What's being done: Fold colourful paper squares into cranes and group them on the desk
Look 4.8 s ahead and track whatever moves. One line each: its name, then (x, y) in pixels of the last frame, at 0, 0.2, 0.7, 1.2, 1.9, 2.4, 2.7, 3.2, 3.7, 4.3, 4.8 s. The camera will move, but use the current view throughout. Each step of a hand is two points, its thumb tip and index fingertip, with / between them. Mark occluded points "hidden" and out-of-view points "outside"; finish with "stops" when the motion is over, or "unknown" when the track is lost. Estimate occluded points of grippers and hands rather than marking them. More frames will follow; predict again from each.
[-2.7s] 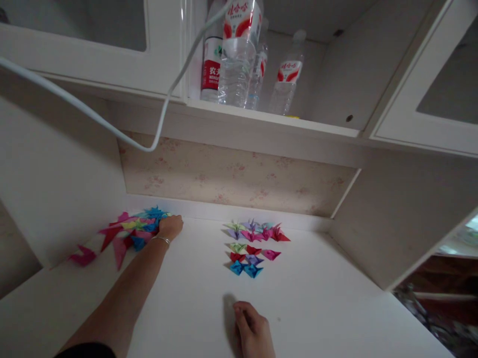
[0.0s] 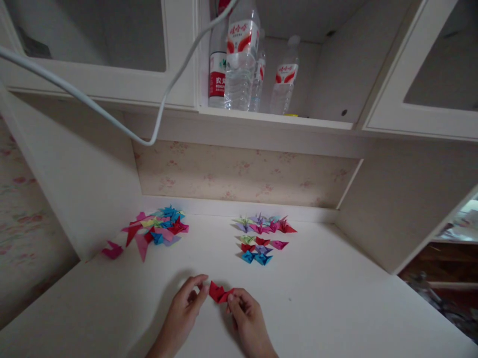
red paper crane: (219, 293) (218, 299) (234, 283) (265, 248) (283, 256) (279, 254) stops
red paper crane: (178, 228) (178, 228) (178, 228) (178, 228) (178, 228) (178, 228) (178, 228) (178, 228) (178, 228) (179, 231) (205, 251)
left hand: (209, 288)/(210, 281) (211, 295)/(213, 294) (228, 278)/(228, 278) (257, 244)/(259, 250) (275, 247)/(274, 250) (267, 241)/(265, 247) (215, 263)/(211, 274) (200, 279)/(189, 293) (199, 282)/(190, 296) (201, 280)/(195, 295) (200, 270)/(196, 286)
right hand: (229, 295)/(224, 303) (228, 296)/(223, 304) (246, 278)/(240, 284) (263, 268)/(252, 266) (240, 288)/(233, 296) (239, 284)/(233, 298) (237, 285)/(231, 299) (221, 281)/(217, 293) (176, 241)/(174, 242) (183, 232)/(180, 233) (211, 250)/(208, 255)

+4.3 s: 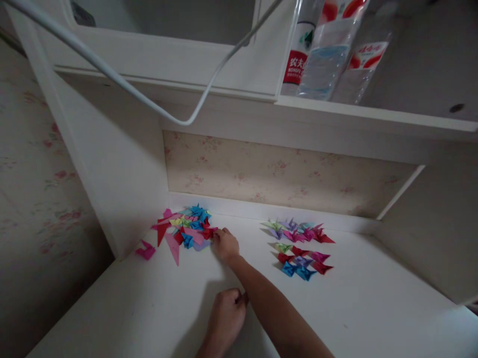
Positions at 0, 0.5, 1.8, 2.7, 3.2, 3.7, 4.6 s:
red paper crane: (208, 233) (245, 261) (269, 298) (335, 286) (324, 275) (323, 276) (319, 277)
left hand: (245, 295)/(242, 313) (247, 285)/(243, 303) (269, 301)/(266, 298) (270, 304)/(268, 306) stops
right hand: (217, 236)/(213, 237) (260, 265)/(253, 268) (292, 297)/(286, 299) (351, 284)/(344, 286) (339, 275)/(333, 275) (338, 276)/(331, 275) (338, 274)/(331, 271)

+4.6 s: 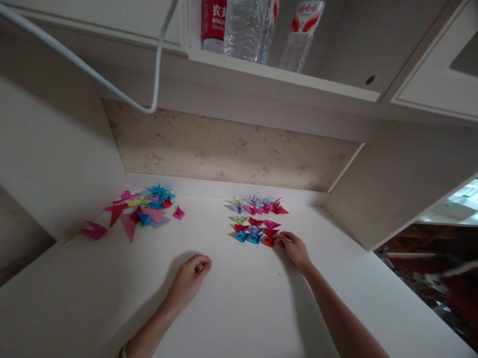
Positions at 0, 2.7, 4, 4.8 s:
magenta paper crane: (178, 213) (178, 213) (203, 235) (224, 262)
left hand: (211, 262)/(212, 265) (202, 253)/(205, 256) (196, 238)/(199, 238) (213, 260)/(211, 258)

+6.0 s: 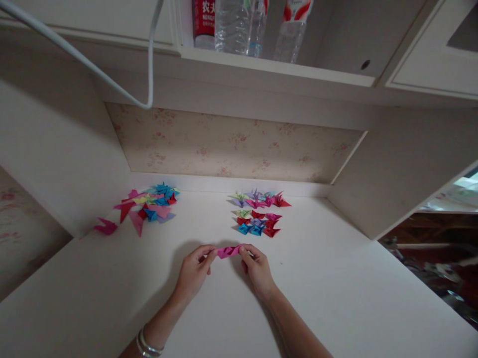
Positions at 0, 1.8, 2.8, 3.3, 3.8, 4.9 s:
magenta paper crane: (229, 252) (287, 218) stops
pink folded paper triangle: (137, 222) (137, 222) (137, 222) (133, 223) hidden (247, 243)
left hand: (216, 249)/(217, 249) (287, 213)/(286, 215) (140, 239)/(138, 233) (120, 241)/(125, 235) unknown
right hand: (242, 246)/(236, 251) (231, 259)/(225, 260) (231, 256)/(227, 264) (231, 257)/(227, 266) (230, 257)/(226, 265) (250, 248)/(245, 259)

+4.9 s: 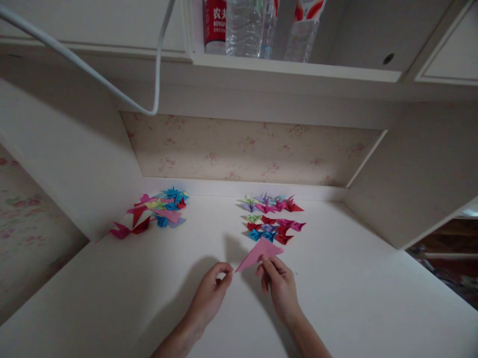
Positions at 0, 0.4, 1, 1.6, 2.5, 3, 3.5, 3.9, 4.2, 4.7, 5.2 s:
red paper crane: (282, 231) (282, 231) (282, 231) (282, 231) (282, 231) (282, 231) (280, 223) stops
red paper crane: (283, 239) (283, 239) (283, 239) (283, 239) (283, 239) (283, 232) (282, 227) stops
pink folded paper triangle: (260, 252) (241, 261) (241, 263) (246, 266) (269, 253) (270, 245) (269, 240) (271, 236) (280, 236) (282, 233) (283, 233)
blue paper crane: (267, 236) (267, 236) (267, 236) (267, 236) (267, 236) (267, 232) (266, 229) stops
left hand: (236, 271)/(234, 272) (236, 268)/(239, 271) (231, 264)/(234, 258) (235, 264)/(235, 257) (261, 256)/(266, 253) (265, 249)/(268, 244) (264, 244)/(268, 238) (268, 241)/(269, 241) (273, 243)/(276, 243) (276, 241)/(278, 241) (280, 249)/(284, 244)
right hand: (263, 257)/(258, 268) (249, 279)/(242, 256) (256, 265)/(251, 256) (262, 256)/(264, 250) (276, 251)/(272, 247) (276, 247)/(272, 243) (274, 242)/(270, 239) (275, 239)/(271, 237) (288, 236)/(284, 235) (286, 232)/(286, 233) (286, 228)/(287, 232)

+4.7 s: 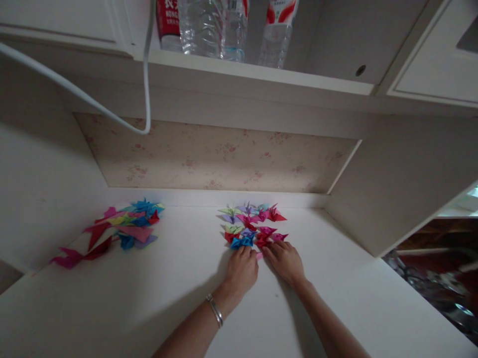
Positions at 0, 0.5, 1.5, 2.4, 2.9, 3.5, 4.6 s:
pink folded paper triangle: (259, 256) (260, 256) (241, 260) (241, 260) (236, 266) stops
left hand: (256, 260)/(258, 259) (259, 269)/(264, 263) (247, 300)/(249, 284) (236, 294)/(239, 279) (234, 294)/(237, 281) (234, 297)/(236, 283) (142, 246)/(146, 249)
right hand: (267, 248)/(267, 249) (267, 243)/(268, 247) (280, 224)/(276, 220) (277, 230)/(279, 230) (267, 268)/(266, 266) (246, 289)/(241, 275) (246, 288)/(241, 280)

